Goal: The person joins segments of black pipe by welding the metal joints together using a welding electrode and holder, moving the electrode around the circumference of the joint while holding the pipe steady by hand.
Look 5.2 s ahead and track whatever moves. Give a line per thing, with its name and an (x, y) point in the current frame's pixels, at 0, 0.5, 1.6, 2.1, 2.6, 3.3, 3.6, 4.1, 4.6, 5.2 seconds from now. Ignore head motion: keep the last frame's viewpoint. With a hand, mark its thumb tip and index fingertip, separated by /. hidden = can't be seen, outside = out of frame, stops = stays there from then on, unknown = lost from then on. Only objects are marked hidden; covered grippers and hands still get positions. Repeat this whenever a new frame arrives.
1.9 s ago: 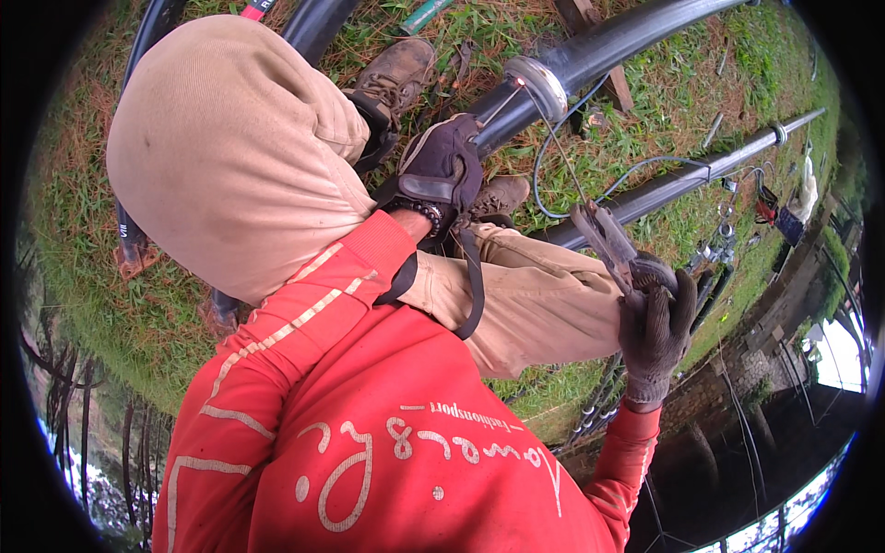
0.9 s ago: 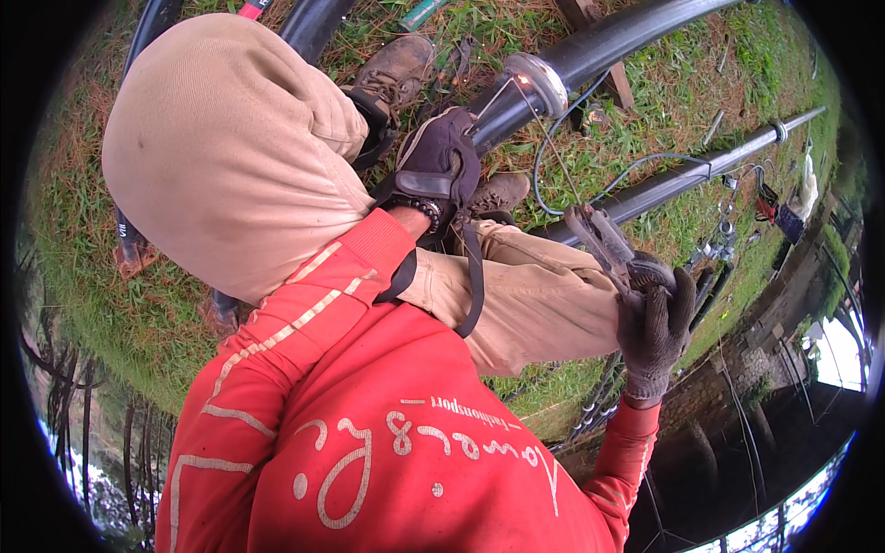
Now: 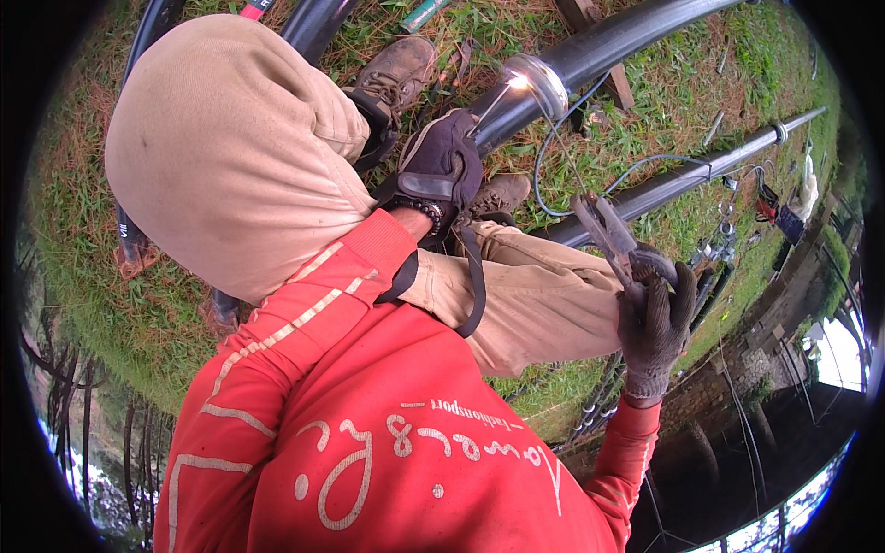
welding electrode holder with clamped electrode: (611, 238) (615, 255) (613, 252) (613, 247) (611, 254) (614, 253) (614, 250) (633, 240) (618, 248) (592, 251)
thin metal filler rod: (492, 106) (493, 105) (501, 113) (504, 116) (506, 118) (511, 121) (512, 119) (512, 119) (515, 98) (506, 78)
left hand: (470, 137)/(475, 121) (470, 136)/(474, 125) (475, 144)/(481, 126) (478, 147)/(484, 130) (479, 144)/(486, 128) (483, 149)/(490, 135) (479, 143)/(490, 130) (477, 139)/(488, 129) (479, 94)/(480, 88) (470, 57)/(469, 44)
right hand: (630, 291)/(653, 272) (637, 308)/(659, 291) (637, 310)/(655, 293) (638, 308)/(657, 290) (638, 308)/(656, 291) (635, 308)/(655, 293) (636, 306)/(656, 292) (640, 305)/(663, 282) (661, 277)/(668, 267) (582, 271)/(613, 272)

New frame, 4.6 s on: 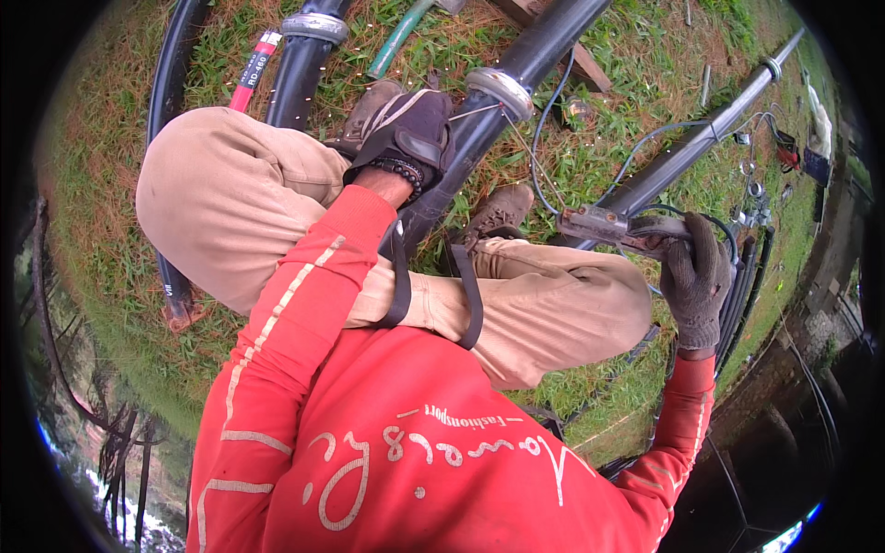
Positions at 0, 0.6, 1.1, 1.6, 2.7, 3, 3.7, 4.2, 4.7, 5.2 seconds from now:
welding electrode holder with clamped electrode: (615, 229) (604, 243) (582, 243) (580, 240) (593, 244) stops
thin metal filler rod: (473, 112) (464, 96) (464, 95) (453, 94) (463, 99) (469, 101) (460, 98) (465, 99) stops
left hand: (438, 117)/(440, 112) (423, 87)/(421, 76) (428, 86)/(429, 69) (421, 85)/(426, 68) (428, 96)/(424, 88) (434, 94)/(431, 81) (425, 82)/(431, 79) (434, 89)/(436, 79) stops
right hand: (670, 248)/(672, 234) (599, 266)/(629, 260) (591, 269)/(612, 255) (592, 268)/(608, 255) (598, 267)/(617, 255) (591, 267)/(608, 254) stops

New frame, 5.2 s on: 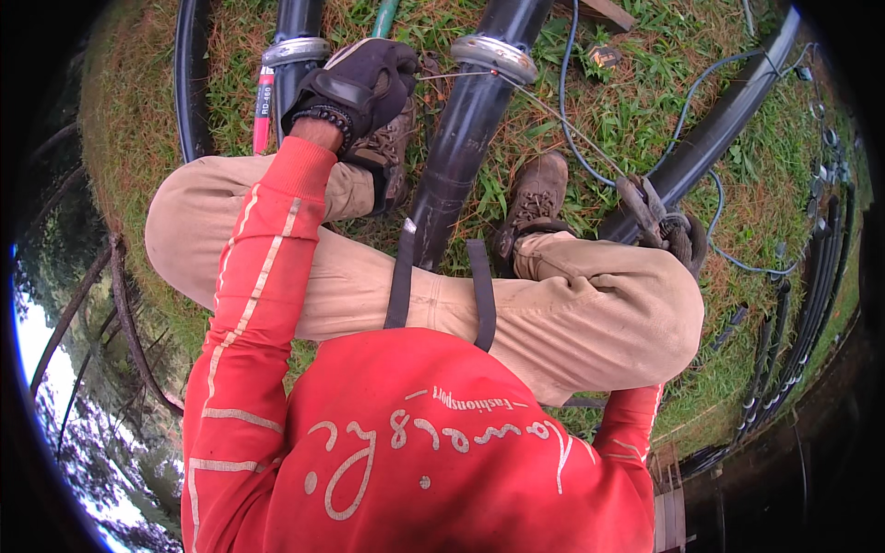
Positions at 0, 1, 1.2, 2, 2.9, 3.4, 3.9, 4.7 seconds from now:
right hand: (646, 239)/(666, 224) (646, 237)/(664, 224) (645, 236)/(664, 225) (652, 233)/(671, 220) (657, 224)/(666, 220) (645, 238)/(663, 220) (643, 234)/(662, 221) (641, 228)/(661, 217)

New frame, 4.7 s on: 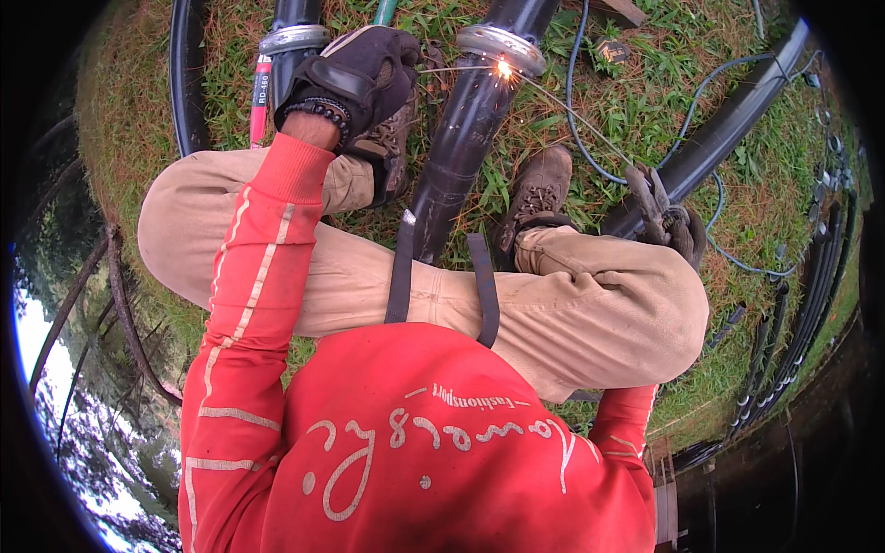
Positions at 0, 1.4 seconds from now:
thin metal filler rod: (455, 68) outside
left hand: (407, 67)/(408, 55) outside
right hand: (645, 226)/(666, 217) (688, 228)/(701, 235)

